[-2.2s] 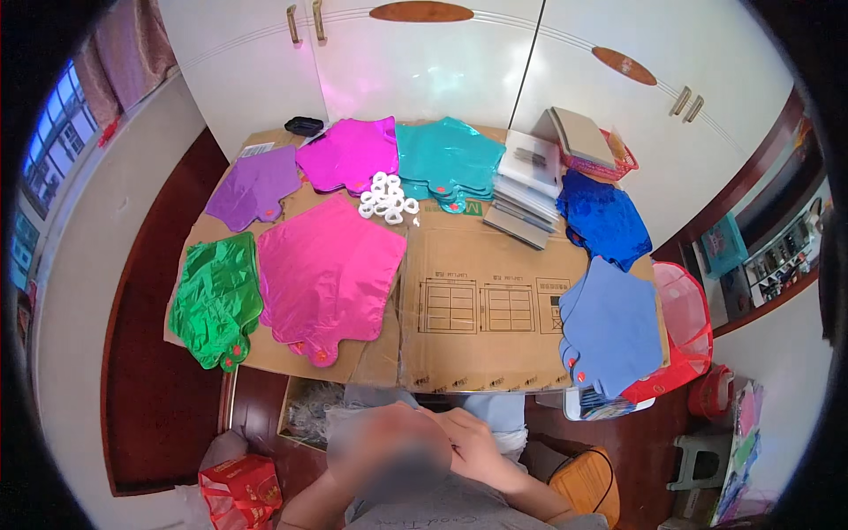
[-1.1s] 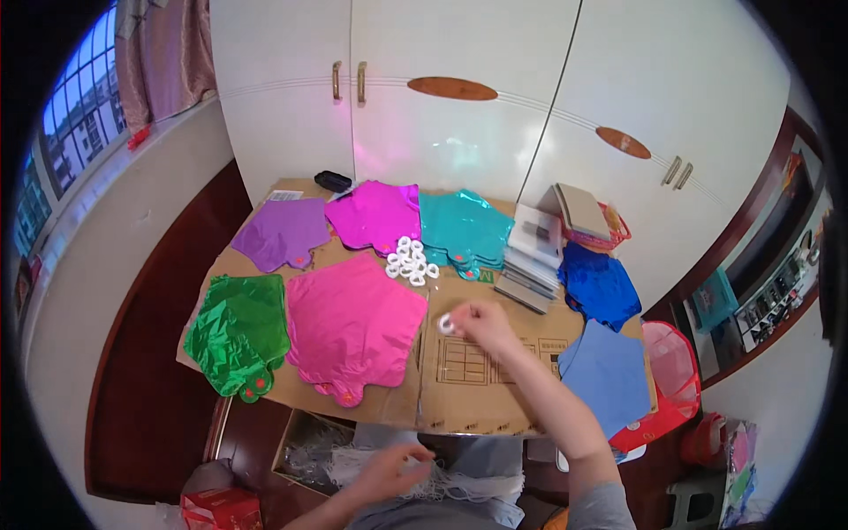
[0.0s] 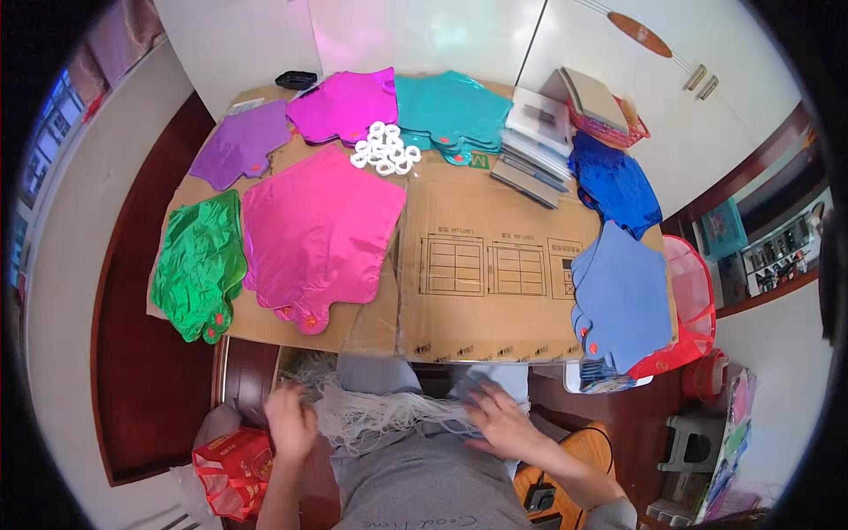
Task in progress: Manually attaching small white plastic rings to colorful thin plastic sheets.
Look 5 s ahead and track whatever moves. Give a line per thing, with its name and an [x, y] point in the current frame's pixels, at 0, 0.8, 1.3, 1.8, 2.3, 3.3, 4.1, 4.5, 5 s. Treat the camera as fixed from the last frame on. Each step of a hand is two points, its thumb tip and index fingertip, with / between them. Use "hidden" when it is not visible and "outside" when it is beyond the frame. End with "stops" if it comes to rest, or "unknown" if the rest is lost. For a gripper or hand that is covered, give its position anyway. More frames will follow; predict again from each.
bundle of white ribbon strands: [384, 413] [406, 412] [419, 413] [423, 416] [421, 419] [422, 424] [411, 433] [418, 447] [481, 428]
left hand: [317, 410]/[310, 394] [359, 417]/[354, 404] [413, 424]/[411, 416] [420, 420]/[418, 413] [414, 416]/[411, 412] [407, 423]/[403, 418] [308, 405]/[309, 403] [369, 464]/[367, 425] [426, 460]/[430, 441]
right hand: [470, 431]/[468, 406] [454, 433]/[452, 425] [433, 419]/[434, 416] [437, 416]/[432, 411] [443, 422]/[442, 420] [439, 430]/[442, 423] [536, 455]/[534, 449] [501, 472]/[492, 463] [443, 449]/[435, 434]

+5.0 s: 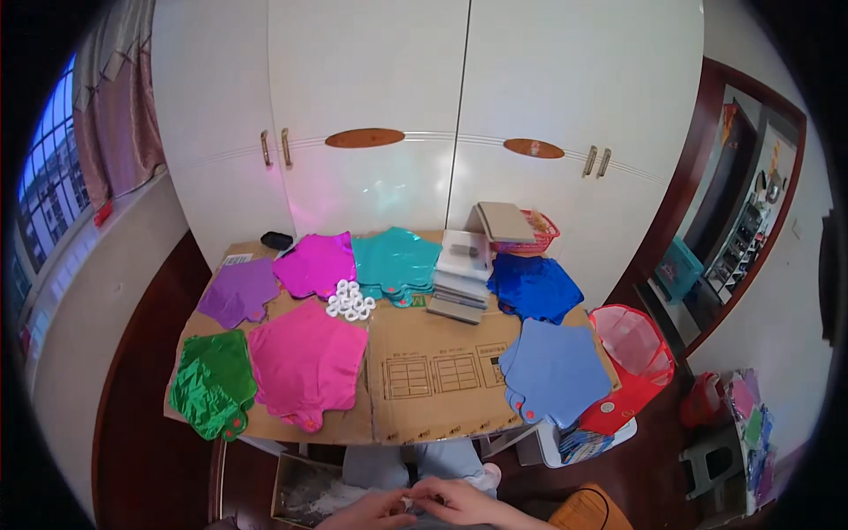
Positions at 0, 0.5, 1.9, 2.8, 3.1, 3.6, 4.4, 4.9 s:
small white ribbon coil: hidden hidden [385, 474] [385, 483] [385, 487] [381, 479] [336, 468] [331, 503]
left hand: [411, 513]/[413, 502] [379, 480]/[383, 487] [381, 472]/[386, 466] [379, 485]/[386, 480] [376, 488]/[383, 482] [373, 488]/[378, 481] [335, 479]/[341, 473] [326, 498]/[336, 495]
right hand: [421, 501]/[413, 490] [402, 494]/[391, 482] [401, 490]/[394, 489] [397, 494]/[392, 490] [393, 493]/[390, 491] [387, 496]/[383, 496] [363, 508]/[359, 505] [356, 497]/[353, 491]

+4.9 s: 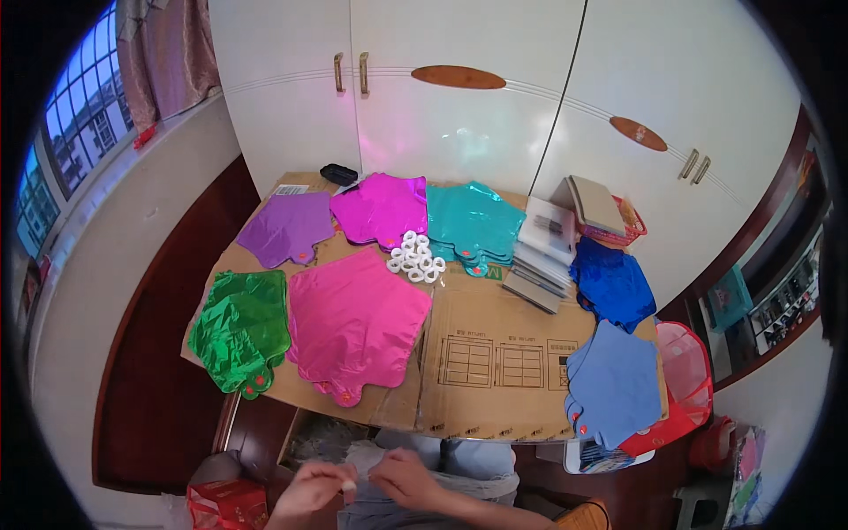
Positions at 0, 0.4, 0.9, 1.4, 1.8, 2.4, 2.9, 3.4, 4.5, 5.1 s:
small white ribbon coil: [348, 486] [359, 454] [202, 439] [301, 456] [376, 458] [403, 454] [413, 476] [405, 454] [394, 452] [391, 466]
left hand: [345, 483]/[356, 481] [353, 470]/[358, 470] [177, 446]/[186, 426] unknown
right hand: [376, 481]/[375, 475] [373, 485]/[368, 478] [389, 482]/[382, 474] [396, 489]/[393, 471] [394, 480]/[377, 468] [421, 468]/[417, 459] [425, 473]/[419, 466] [416, 476]/[411, 470] [400, 485]/[395, 476] [402, 495]/[397, 490]

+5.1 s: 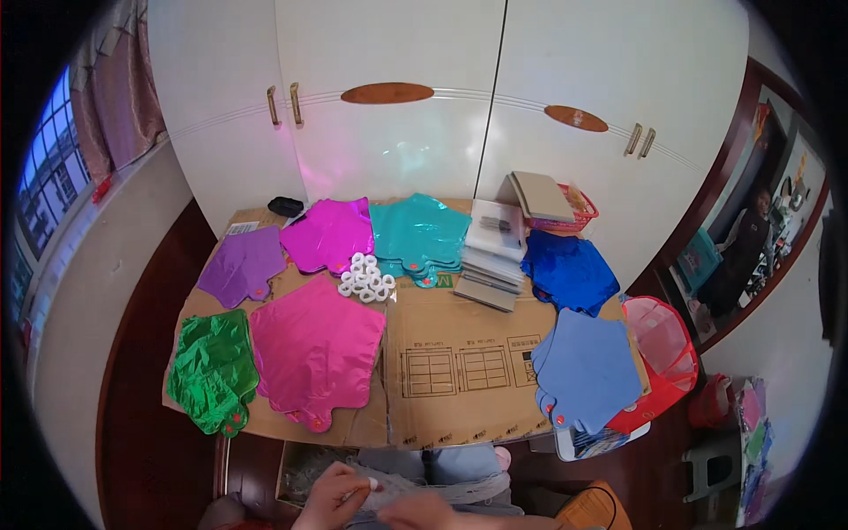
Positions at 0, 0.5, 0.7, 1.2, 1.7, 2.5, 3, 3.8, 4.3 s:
small white ribbon coil: [372, 484] [370, 476] [386, 493] [382, 458] [401, 483] [383, 265] [374, 261] stops
bundle of white ribbon strands: [435, 493] [435, 493] [435, 493] [435, 493] [435, 493] [435, 493] [435, 493] [395, 490] [414, 489]
left hand: [366, 498]/[375, 488] [369, 491]/[376, 482] [377, 502]/[387, 491] [382, 472]/[391, 458] [396, 491]/[400, 483] [344, 461]/[342, 454] [347, 460]/[344, 454] [302, 487]/[299, 474] [409, 486]/[408, 474]
right hand: [388, 510]/[383, 506] [390, 502]/[384, 497] [397, 491]/[392, 485] [418, 476]/[414, 465] [409, 486]/[400, 476] [387, 262]/[388, 265] [377, 256]/[381, 257] [434, 484]/[432, 477] [425, 478]/[426, 474]

